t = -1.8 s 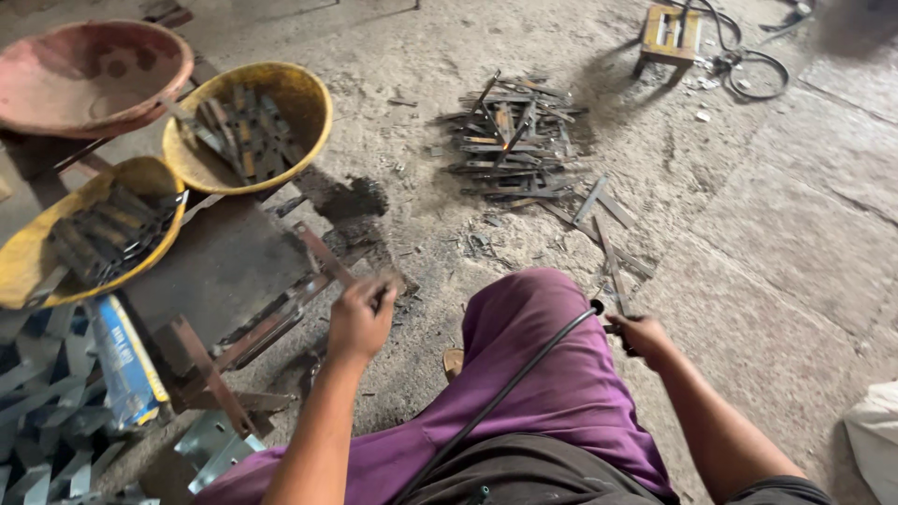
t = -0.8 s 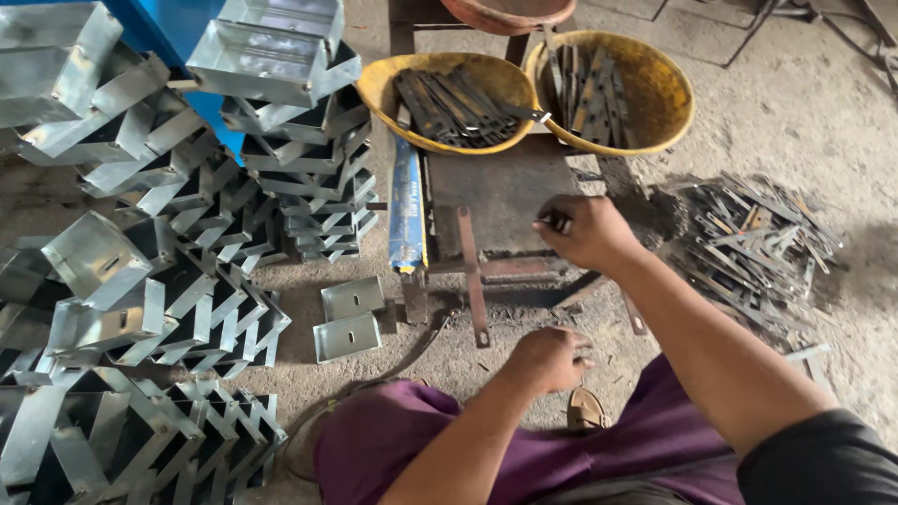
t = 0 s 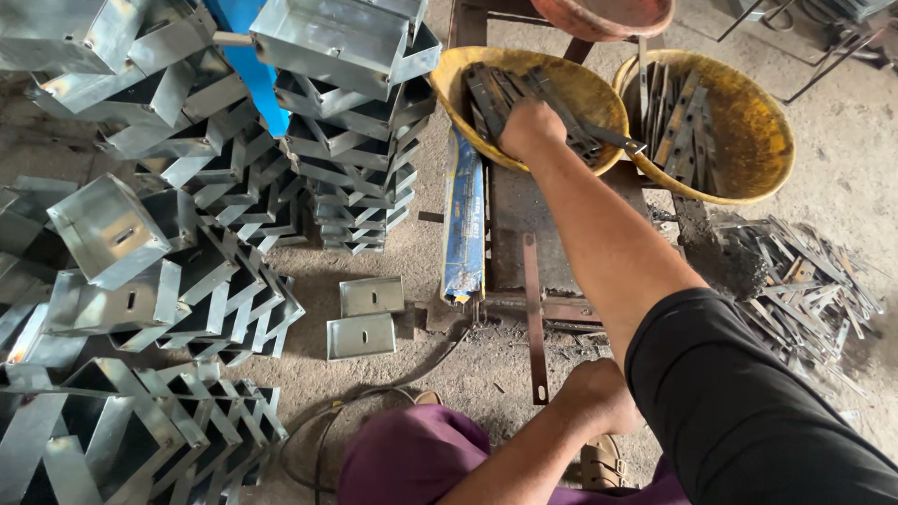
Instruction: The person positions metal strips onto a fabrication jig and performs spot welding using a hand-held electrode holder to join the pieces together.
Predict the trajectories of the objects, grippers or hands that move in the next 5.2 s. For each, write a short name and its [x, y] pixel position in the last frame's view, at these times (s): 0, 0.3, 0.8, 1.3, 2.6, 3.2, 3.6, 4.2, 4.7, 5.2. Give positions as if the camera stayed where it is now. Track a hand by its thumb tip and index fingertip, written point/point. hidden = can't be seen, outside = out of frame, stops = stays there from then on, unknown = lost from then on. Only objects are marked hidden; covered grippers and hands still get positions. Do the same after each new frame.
flat steel strip with end holes: hidden hidden [503, 112] [590, 266] [490, 263] [484, 264] [485, 265] [485, 267] [486, 289] [484, 299]
flat steel strip with end holes: hidden hidden [511, 117] [601, 271] [647, 313] [643, 315] [639, 313] [639, 316] [676, 341] [659, 324]
left hand: [646, 407]/[637, 397] [646, 408]/[630, 395] [647, 401]/[640, 372] [602, 314]/[616, 320] [490, 311]/[472, 276] [485, 313]/[467, 278] [485, 311]/[469, 276] [484, 315]/[465, 279] [477, 292]/[445, 272] [468, 297]/[445, 277]
right hand: [510, 134]/[517, 124] [518, 133]/[522, 118] [543, 138]/[559, 131] [649, 329]/[636, 325] [632, 375]/[636, 361] [622, 385]/[627, 369] [619, 385]/[624, 369] [623, 384]/[630, 357] [667, 386]/[662, 366] [646, 355]/[652, 336]

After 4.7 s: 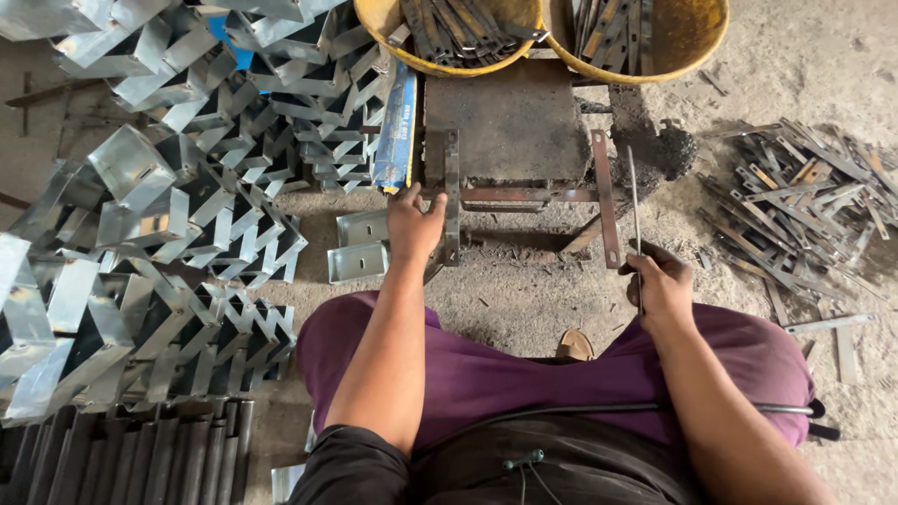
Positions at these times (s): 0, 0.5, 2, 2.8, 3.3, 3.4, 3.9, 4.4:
flat steel strip with end holes: [452, 196] [444, 207] [433, 200] [429, 195] [428, 196] [430, 196] [433, 178] [433, 178]
flat steel strip with end holes: [636, 210] [618, 200] [597, 196] [593, 202] [592, 207] stops
left hand: [443, 199]/[416, 188] [436, 205]/[414, 192] [434, 201]/[416, 189] [428, 201]/[411, 190] [433, 196]/[417, 184] [433, 196]/[417, 185] [495, 166]/[484, 151] [670, 105]/[654, 93]
right hand: [633, 258]/[634, 241] [615, 233]/[625, 215] [601, 237]/[611, 232] [597, 272]/[613, 280] [597, 273]/[614, 285] [600, 272]/[615, 282] [652, 233]/[660, 232] [644, 229]/[640, 227]

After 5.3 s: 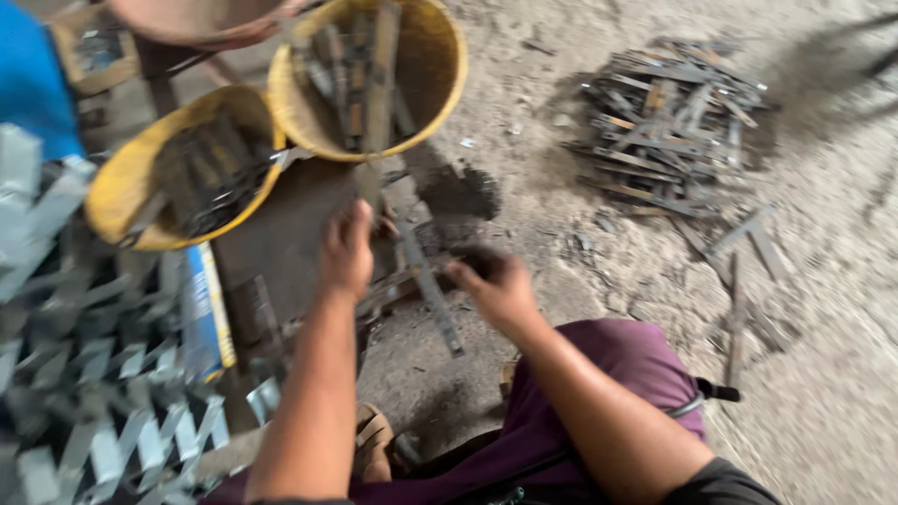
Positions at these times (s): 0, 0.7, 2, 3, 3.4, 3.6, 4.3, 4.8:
flat steel strip with end holes: [267, 316] [267, 316] [267, 316] [267, 316] [267, 316] [267, 316] [295, 357] [287, 360]
long perforated steel strip: [379, 98] [348, 411] [380, 420] [325, 323] [326, 324] [333, 315] [330, 329] [334, 323]
left hand: [367, 208]/[384, 214] [306, 442]/[307, 411] [379, 438]/[371, 414] [325, 335]/[325, 315] [327, 336]/[325, 313] [336, 330]/[332, 310] [278, 369]/[284, 323] [294, 360]/[281, 315]
right hand: [451, 268]/[448, 261] [385, 418]/[386, 389] [391, 422]/[404, 404] [423, 291]/[425, 275] [429, 288]/[432, 272] [439, 284]/[441, 269] [392, 301]/[355, 274] [399, 281]/[359, 262]

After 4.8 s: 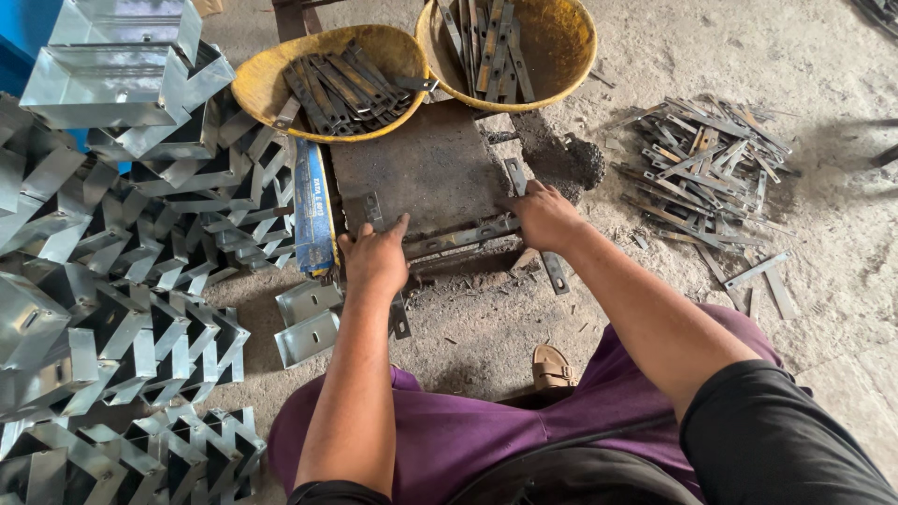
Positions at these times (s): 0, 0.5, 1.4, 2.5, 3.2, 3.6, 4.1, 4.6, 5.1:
black electrode holder with cable: hidden hidden [772, 396] [628, 289] [632, 292] [633, 290] [628, 286] [625, 284] [612, 285]
left hand: [402, 260]/[408, 214] [407, 258]/[412, 214] [470, 284]/[465, 236] [453, 263]/[457, 231] stops
right hand: [529, 224]/[496, 196] [511, 236]/[498, 195] [762, 375]/[725, 368] [556, 283]/[594, 244] [557, 284]/[594, 238] [559, 281]/[584, 238] [556, 282]/[594, 235] [556, 284]/[589, 240] [551, 283]/[586, 241]

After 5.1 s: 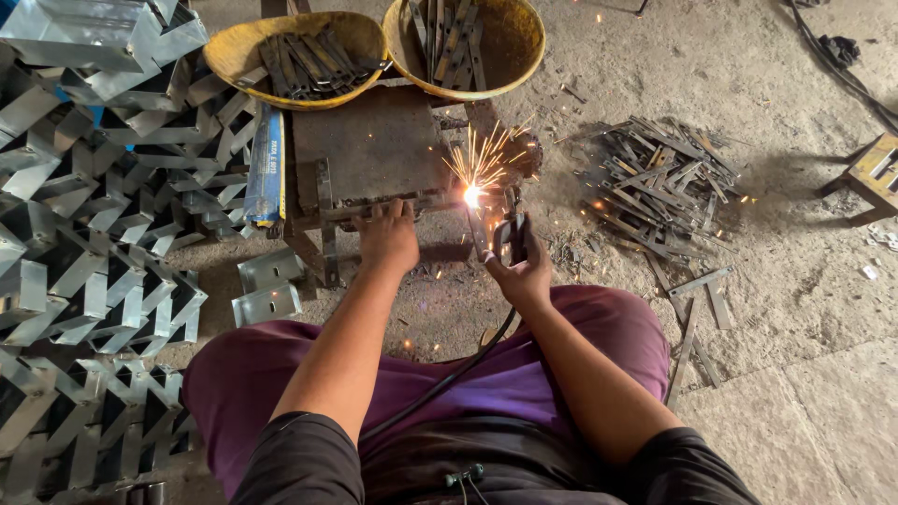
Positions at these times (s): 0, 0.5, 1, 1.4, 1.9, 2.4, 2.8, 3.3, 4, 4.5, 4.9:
black electrode holder with cable: [515, 233] [512, 234] [526, 154] [508, 163] [536, 171] [316, 297] [310, 290] [303, 295] [296, 292] [289, 296] [293, 288]
left hand: [403, 240]/[404, 202] [404, 237]/[404, 202] [403, 232]/[405, 204] [401, 243]/[405, 204] [407, 247]/[406, 198] [413, 246]/[410, 204] [417, 246]/[407, 205] [420, 247]/[408, 202] [425, 251]/[411, 204] [420, 253]/[410, 207] [417, 249]/[409, 206]
right hand: [487, 255]/[521, 219] [485, 255]/[514, 222] [505, 174]/[525, 160] [491, 187]/[514, 158] [539, 188]/[540, 143] [319, 324]/[321, 270] [310, 311]/[313, 261] [302, 320]/[306, 269] [292, 322]/[297, 270] [287, 326]/[284, 280] [295, 321]/[299, 267]

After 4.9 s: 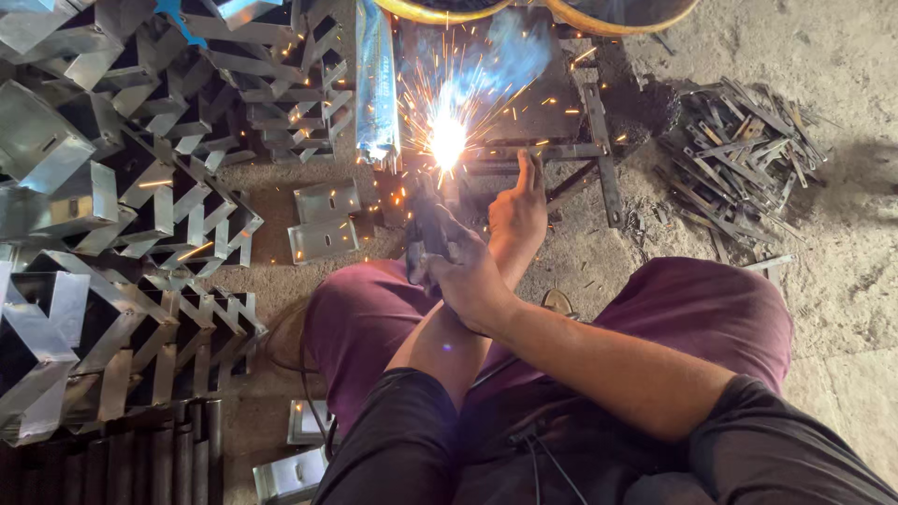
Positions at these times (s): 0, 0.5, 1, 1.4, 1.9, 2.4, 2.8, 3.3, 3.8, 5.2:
black electrode holder with cable: [428, 224] [430, 226] [686, 146] [679, 198] [646, 194] [600, 193] [601, 188] [593, 191] [589, 191] [616, 184]
flat steel strip with end holes: [448, 156] [448, 156] [448, 156] [428, 175] [457, 124] [442, 51] [466, 47] [476, 51] [483, 54] [557, 126]
flat steel strip with end holes: [602, 154] [602, 154] [602, 154] [578, 180] [550, 181] [520, 182] [533, 178] [535, 179] [539, 178] [430, 62]
long perforated steel strip: [525, 151] [523, 148] [518, 153] [499, 174] [499, 122] [475, 102] [493, 91] [501, 92] [507, 94] [493, 93]
left hand: [525, 204]/[529, 156] [523, 198]/[527, 153] [525, 188]/[526, 154] [508, 173]/[508, 171] [521, 122]/[525, 116] [485, 116]/[486, 104] [506, 107]/[502, 97] [511, 110]/[504, 105] [515, 107]/[510, 99] [486, 99]/[514, 97]
right hand: [428, 260]/[433, 203] [430, 253]/[431, 192] [709, 170]/[689, 138] [682, 214]/[676, 203] [639, 214]/[654, 195] [585, 228]/[606, 186] [584, 230]/[603, 181] [577, 231]/[598, 186] [576, 229]/[594, 188] [605, 198]/[620, 188]

